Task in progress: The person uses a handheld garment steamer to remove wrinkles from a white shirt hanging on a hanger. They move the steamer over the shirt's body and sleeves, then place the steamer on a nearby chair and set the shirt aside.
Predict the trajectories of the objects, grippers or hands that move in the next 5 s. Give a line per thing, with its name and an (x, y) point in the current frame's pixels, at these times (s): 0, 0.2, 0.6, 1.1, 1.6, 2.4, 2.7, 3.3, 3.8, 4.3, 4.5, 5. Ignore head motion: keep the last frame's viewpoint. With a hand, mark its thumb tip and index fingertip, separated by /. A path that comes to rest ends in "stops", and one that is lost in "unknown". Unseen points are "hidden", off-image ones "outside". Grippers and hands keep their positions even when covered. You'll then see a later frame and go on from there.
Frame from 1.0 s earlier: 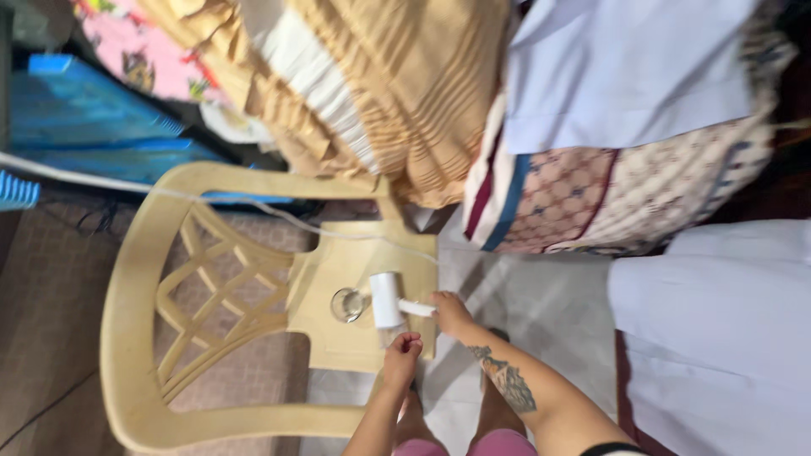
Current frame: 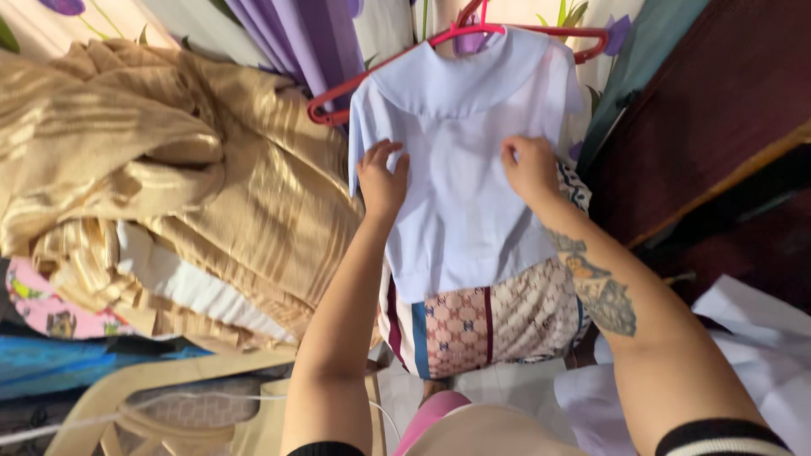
white shirt on a pink hanger: (463, 165) (470, 167) (470, 178) (485, 139) (496, 106) (487, 115) (513, 156) (528, 339) outside outside outside outside
left hand: (405, 154)/(399, 143) (397, 95)/(382, 75) (410, 75)/(408, 66) (413, 36)/(413, 28) outside (404, 3)/outside (479, 60)/(476, 29) (466, 336)/(451, 327) outside outside outside outside
right hand: (505, 148)/(505, 146) (505, 68)/(508, 52) (511, 47)/(515, 35) (569, 16)/(578, 5) outside (592, 30)/(604, 20) (578, 70)/(598, 62) (568, 323)/(564, 314) outside outside outside outside

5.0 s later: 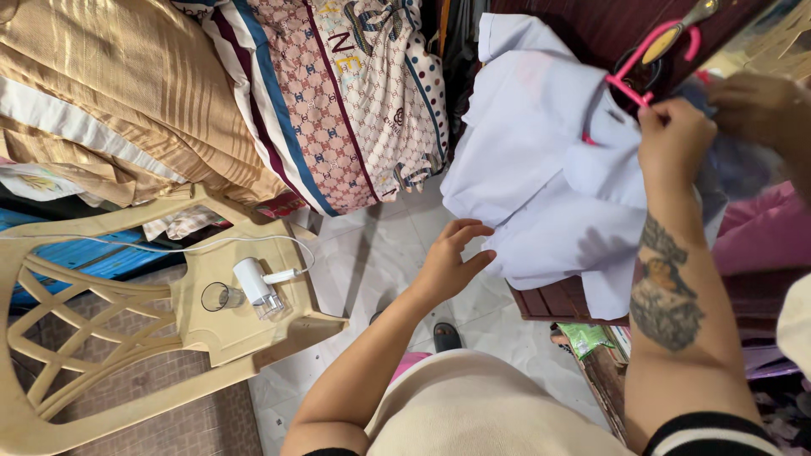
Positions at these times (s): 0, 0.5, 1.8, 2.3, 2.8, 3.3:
white shirt on a pink hanger: (564, 171) (535, 192) stops
left hand: (491, 256)/(488, 233) (421, 283)/(415, 265) (275, 371)/(265, 357) (334, 397)/(280, 360) (344, 404)/(287, 354) (352, 397)/(334, 364)
right hand: (643, 117)/(648, 118) (600, 187)/(625, 166) (424, 317)/(444, 324) (370, 386)/(375, 337) (375, 387)/(379, 339) (388, 387)/(400, 331)

